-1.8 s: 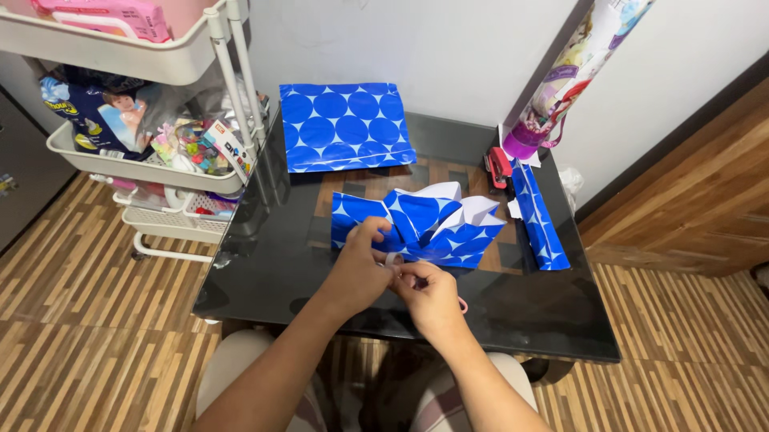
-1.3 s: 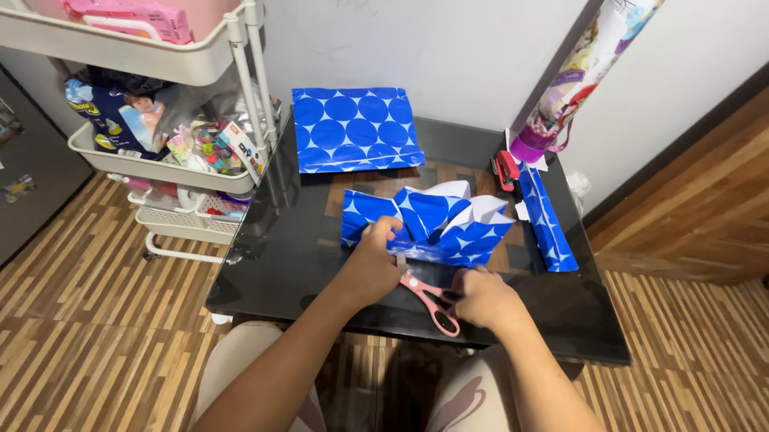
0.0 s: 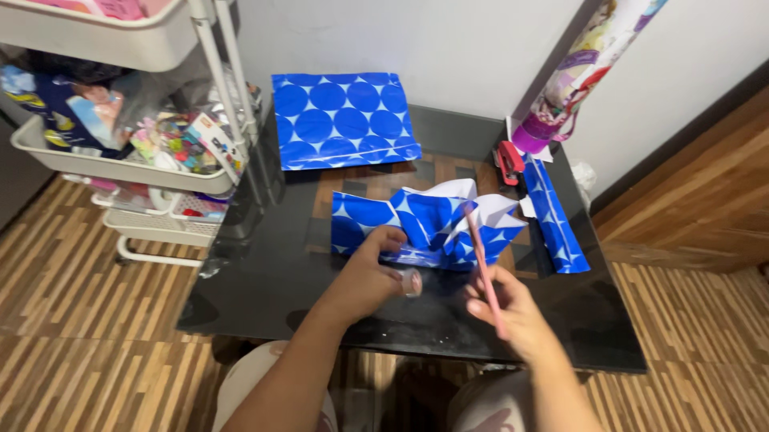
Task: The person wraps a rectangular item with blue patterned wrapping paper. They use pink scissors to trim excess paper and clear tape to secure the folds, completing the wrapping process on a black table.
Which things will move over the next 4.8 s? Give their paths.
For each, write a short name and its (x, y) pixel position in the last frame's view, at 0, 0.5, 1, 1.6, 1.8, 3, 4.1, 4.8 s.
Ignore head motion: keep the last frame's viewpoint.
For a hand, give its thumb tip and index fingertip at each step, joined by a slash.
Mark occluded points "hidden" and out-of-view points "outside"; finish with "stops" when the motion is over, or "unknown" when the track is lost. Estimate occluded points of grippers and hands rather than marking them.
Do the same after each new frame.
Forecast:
pink scissors: (483, 264) (464, 253) (466, 251) (472, 297) (476, 298) (462, 299) (442, 292) (442, 292)
clear tape roll: (411, 282) (433, 294) (431, 289) (405, 271) (408, 273) (404, 278) (359, 298) (359, 298)
left hand: (419, 283)/(408, 239) (426, 262)/(428, 254) (434, 272)/(428, 238) (407, 277)/(422, 230) (409, 285)/(427, 238) (398, 289)/(421, 242) (401, 236)/(411, 178) (415, 229)/(445, 155)
right hand: (467, 304)/(476, 284) (442, 286)/(451, 270) (443, 282)/(450, 273) (488, 340)/(511, 323) (493, 341)/(516, 325) (484, 334)/(502, 326) (505, 246)/(518, 219) (493, 226)/(495, 218)

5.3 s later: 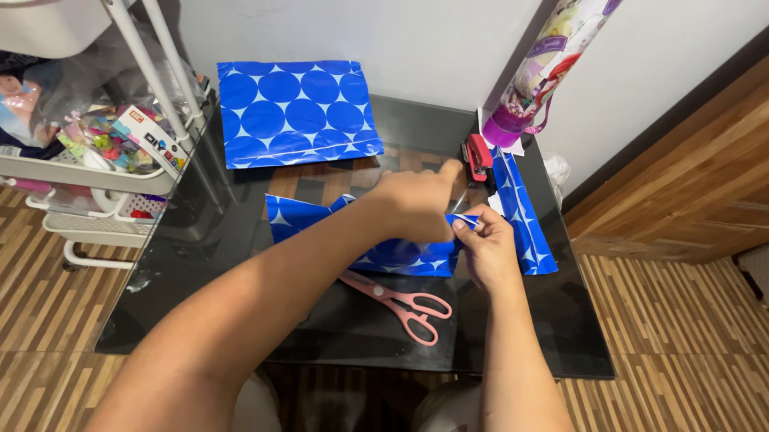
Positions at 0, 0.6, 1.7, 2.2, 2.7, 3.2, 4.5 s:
partly wrapped blue patterned package: (382, 248) (381, 250) (374, 247) (372, 243) (368, 252) (368, 252) (367, 236)
left hand: (450, 232)/(451, 166) (433, 221)/(454, 179) (413, 227)/(450, 178) (423, 218)/(447, 171) (384, 212)/(429, 161) (386, 214)/(423, 159) (368, 201)/(418, 155)
right hand: (456, 223)/(460, 222) (454, 219)/(452, 219) (424, 248)/(430, 224) (425, 244)/(433, 228) (432, 240)/(444, 213) (436, 229)/(439, 225) (427, 221)/(430, 215)

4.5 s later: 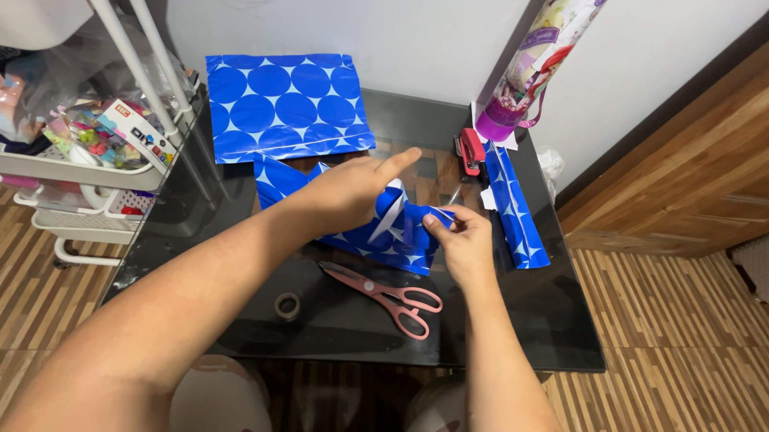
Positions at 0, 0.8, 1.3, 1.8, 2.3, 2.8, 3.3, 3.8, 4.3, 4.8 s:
partly wrapped blue patterned package: (363, 232) (360, 232) (360, 232) (347, 194) (352, 216) (347, 212) stops
left hand: (364, 196)/(414, 150) (391, 193)/(433, 136) (426, 192)/(450, 159) (429, 204)/(431, 207) (469, 231)/(473, 230) (434, 212)/(433, 209) (424, 209)/(421, 203) stops
right hand: (423, 217)/(427, 210) (433, 215)/(430, 215) (437, 212)/(429, 212) (443, 210)/(432, 211) (447, 213)/(433, 214) (446, 210)/(433, 211) (449, 208)/(431, 209) stops

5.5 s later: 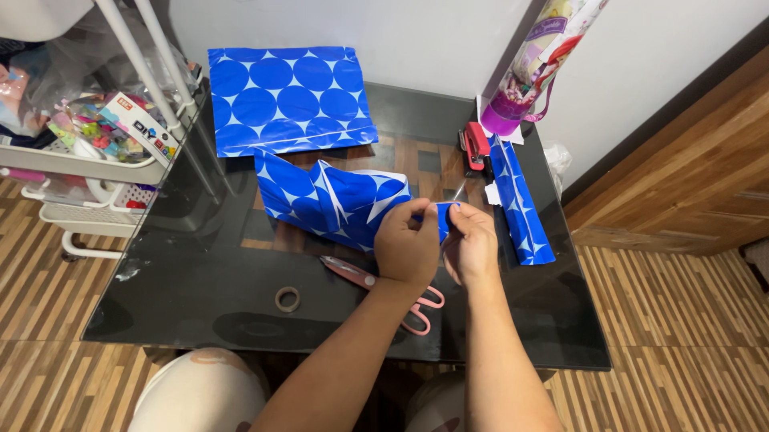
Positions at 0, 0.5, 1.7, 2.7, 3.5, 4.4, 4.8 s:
left hand: (433, 207)/(426, 203) (434, 208)/(426, 203) (437, 207)/(424, 200) (418, 201)/(413, 188) (431, 213)/(431, 210) (436, 205)/(432, 203) (423, 202)/(424, 203)

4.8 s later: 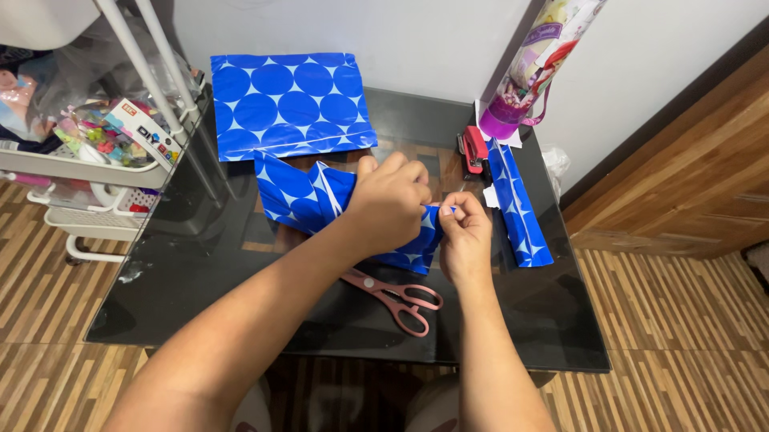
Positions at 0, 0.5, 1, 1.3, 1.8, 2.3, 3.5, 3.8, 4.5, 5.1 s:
partly wrapped blue patterned package: (339, 206) (341, 202) (329, 192) (360, 219) (352, 214) (357, 208) stops
left hand: (420, 205)/(422, 205) (420, 209)/(422, 206) (410, 208)/(422, 192) (361, 173)/(368, 153) (284, 188)/(294, 140) (331, 191)/(337, 164) (337, 184)/(342, 148) (349, 184)/(349, 163) (355, 174)/(357, 174) (338, 177)/(344, 174)
right hand: (442, 208)/(445, 207) (425, 212)/(431, 202) (427, 210)/(431, 204) (429, 207)/(431, 207) (417, 206)/(421, 201) (411, 216)/(407, 153) (391, 201)/(391, 183) (393, 198)/(402, 195) (390, 197)/(401, 177) (399, 186)/(412, 180)

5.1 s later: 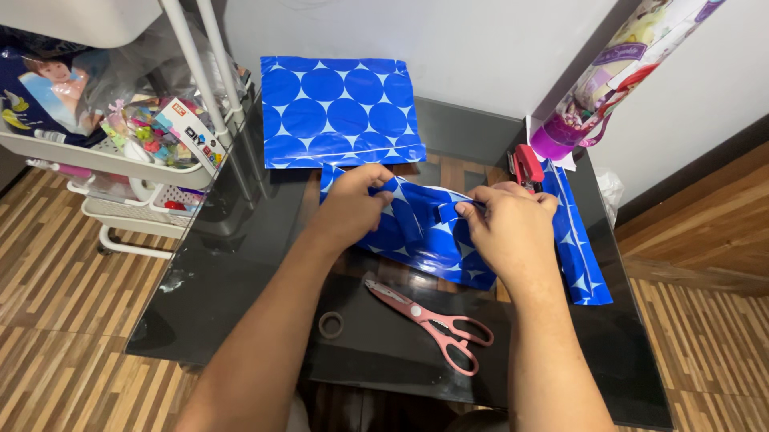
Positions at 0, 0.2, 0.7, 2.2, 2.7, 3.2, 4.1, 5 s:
left hand: (394, 194)/(400, 191) (396, 190)/(395, 188) (409, 188)/(409, 186) (418, 232)/(397, 159) (405, 201)/(401, 176) (397, 188)/(401, 186) (400, 184)/(403, 185) (447, 223)/(434, 214)
right hand: (459, 208)/(472, 202) (457, 212)/(468, 197) (450, 213)/(465, 200) (446, 223)/(469, 192) (447, 218)/(471, 204) (447, 218)/(466, 215) (473, 218)/(488, 210) (459, 215)/(484, 215)

